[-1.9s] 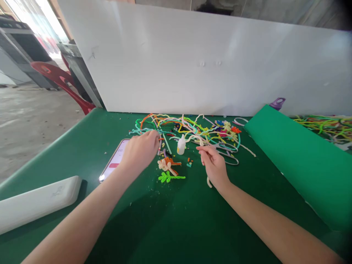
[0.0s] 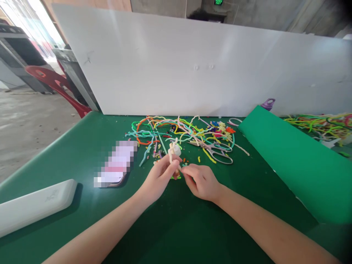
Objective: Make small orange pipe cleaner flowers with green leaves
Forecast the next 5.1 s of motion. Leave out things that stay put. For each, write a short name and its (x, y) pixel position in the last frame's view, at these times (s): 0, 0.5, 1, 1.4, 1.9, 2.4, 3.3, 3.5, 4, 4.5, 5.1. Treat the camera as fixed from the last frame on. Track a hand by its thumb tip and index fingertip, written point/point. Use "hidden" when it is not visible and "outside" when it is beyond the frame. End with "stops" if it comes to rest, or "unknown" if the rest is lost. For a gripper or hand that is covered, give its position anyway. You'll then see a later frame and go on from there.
wavy cream pipe cleaner: (176, 159) (190, 147) (200, 144) stops
wooden stick: (171, 156) (170, 146) (143, 139) (137, 138) (151, 150) (154, 165) (154, 158) stops
small white glue bottle: (177, 149) (177, 149) (177, 149) (162, 154) (173, 144) stops
light blue pipe cleaner: (146, 153) (146, 153) (146, 153) (146, 153) (146, 153) (146, 153) (147, 142) (143, 140) (158, 115) (176, 125) (176, 125)
left hand: (178, 159)/(183, 163) (175, 152)/(181, 147) (147, 142)/(152, 143) (141, 148)/(146, 147) (154, 158)/(155, 149) (157, 158)/(149, 164) (151, 143)/(148, 147) (146, 133)/(144, 136) (153, 126)/(154, 123) (153, 140)/(154, 140) (164, 130)/(167, 127)
right hand: (186, 176)/(179, 171) (196, 155)/(189, 154) (191, 152)/(186, 143) (171, 156)/(161, 149) (173, 150)/(174, 136) (191, 164)/(189, 150) (192, 166)/(187, 156) stops

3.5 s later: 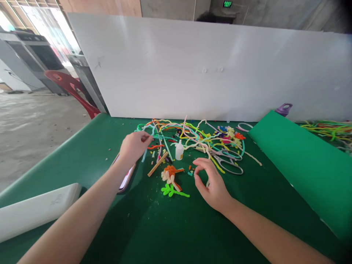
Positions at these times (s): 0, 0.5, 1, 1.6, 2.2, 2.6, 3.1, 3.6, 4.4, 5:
light blue pipe cleaner: (147, 145) (164, 119) (182, 130) (182, 130) (182, 130) (182, 130) hidden hidden hidden hidden
left hand: (152, 138)/(149, 140) (158, 130)/(160, 128) (158, 145)/(159, 145) (169, 135)/(173, 132) (169, 129)/(169, 131) (168, 124)/(167, 120) (174, 133)/(179, 130) (173, 133)/(177, 132) (174, 129)/(178, 129) (169, 123)/(172, 121)
right hand: (199, 176)/(193, 164) (198, 176)/(192, 165) (197, 176)/(192, 165) (198, 177)/(193, 166) (198, 177)/(192, 166) (198, 176)/(193, 165) (198, 176)/(193, 165) (198, 176)/(192, 165) (200, 140)/(188, 136) (200, 140)/(196, 140)

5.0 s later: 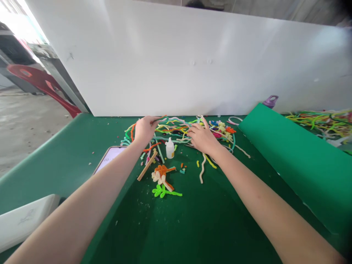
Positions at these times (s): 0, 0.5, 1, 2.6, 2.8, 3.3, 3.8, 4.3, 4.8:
dark green pipe cleaner: (161, 119) (161, 107) (145, 96) (167, 109) (167, 109) hidden hidden hidden hidden
orange pipe cleaner: hidden hidden (148, 101) (152, 110) (149, 104) (154, 102) (162, 90) (198, 92) (163, 131)
wavy orange pipe cleaner: hidden hidden hidden (206, 98) (193, 112) (210, 97) (174, 93) (192, 92) (166, 109)
turquoise pipe cleaner: hidden (181, 115) (181, 115) (208, 97) (211, 103) (210, 109) (209, 114) stops
left hand: (158, 121)/(161, 118) (159, 117)/(159, 109) (149, 108)/(148, 109) (161, 122)/(156, 115) (164, 120)/(155, 107) (164, 118)/(161, 107) (161, 98)/(169, 87) (159, 121)/(157, 106) (180, 134)/(180, 119)
right hand: (191, 137)/(187, 137) (179, 128)/(171, 129) (178, 128)/(174, 122) (198, 108)/(194, 101) (192, 112)/(190, 109) (199, 95)/(198, 91) (167, 111)/(170, 102) (194, 90)/(185, 92) (176, 127)/(169, 126)

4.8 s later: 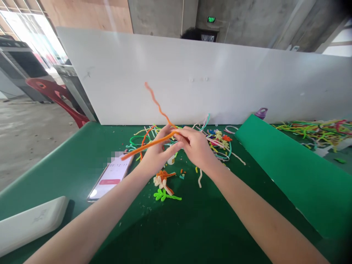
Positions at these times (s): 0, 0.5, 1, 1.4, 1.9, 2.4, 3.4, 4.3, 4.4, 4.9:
wooden stick: (149, 171) (149, 171) (149, 171) (149, 171) (149, 171) (149, 171) (146, 161) (154, 168) (157, 168) (177, 177)
orange pipe cleaner: (165, 139) (160, 157) (156, 175) (148, 181) (145, 178) (154, 192) (190, 176) (174, 194) stops
wavy orange pipe cleaner: (168, 121) (148, 143) (149, 162) (158, 170) (209, 135) (194, 153) stops
left hand: (180, 142)/(180, 129) (159, 141)/(163, 151) (153, 158)/(159, 165) (142, 167)/(149, 167) (135, 165)/(140, 166) (154, 180)/(155, 181) (141, 173)/(140, 174) (153, 177)/(157, 184) (155, 177)/(159, 184) (167, 182)/(169, 196)
right hand: (176, 136)/(170, 135) (178, 167)/(166, 160) (185, 182)/(185, 189) (191, 177)/(192, 180) (213, 151)/(210, 153) (166, 202)/(158, 186) (189, 175)/(188, 174) (176, 197)/(173, 192) (177, 192)/(174, 190) (177, 193)/(174, 196)

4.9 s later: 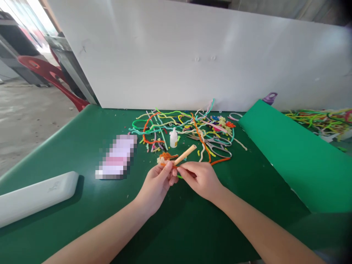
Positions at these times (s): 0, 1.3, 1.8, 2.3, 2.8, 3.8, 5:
wooden stick: (182, 156) (186, 163) (186, 164) (191, 173) (189, 172) hidden (191, 184)
orange pipe cleaner: (179, 169) (185, 175) (180, 177) (178, 178) (176, 178) (179, 173) (184, 180)
left hand: (172, 161)/(174, 173) (180, 174)/(180, 188) (177, 179)/(175, 200) (174, 177)/(179, 188) (175, 171)/(177, 182) (178, 175)/(173, 182) (181, 179)/(179, 182)
right hand: (181, 171)/(178, 174) (180, 176)/(179, 173) (178, 180)/(175, 176) (179, 187)/(178, 180) (180, 182)/(180, 176) (185, 177)/(188, 180) (186, 182)/(192, 179)

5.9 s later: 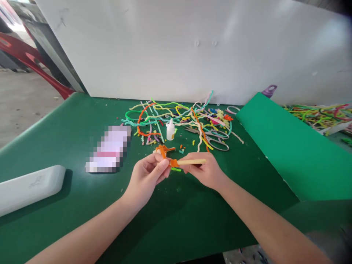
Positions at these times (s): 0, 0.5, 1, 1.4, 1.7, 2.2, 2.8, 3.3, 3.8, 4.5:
wooden stick: (188, 162) (181, 168) (175, 162) (176, 151) (187, 167) (179, 164) (179, 154) (184, 163) (181, 162) (181, 154)
orange pipe cleaner: (174, 163) (178, 167) (173, 161) (167, 153) (176, 164) (177, 163) (172, 156) (175, 162) (176, 161) (175, 158)
left hand: (167, 160)/(164, 168) (173, 167)/(171, 170) (167, 157)/(164, 166) (161, 151)/(162, 159) (169, 158)/(170, 165) (173, 165)/(168, 170) (165, 154)/(161, 163) (167, 155)/(167, 163) (169, 162)/(166, 166) (167, 156)/(165, 165)
right hand: (181, 166)/(178, 168) (183, 170)/(190, 166) (182, 167)/(179, 163) (181, 167)/(173, 162) (185, 159)/(185, 161) (183, 165)/(186, 166) (186, 163)/(180, 156) (183, 161)/(179, 164) (183, 164)/(183, 161) (186, 163)/(184, 160)

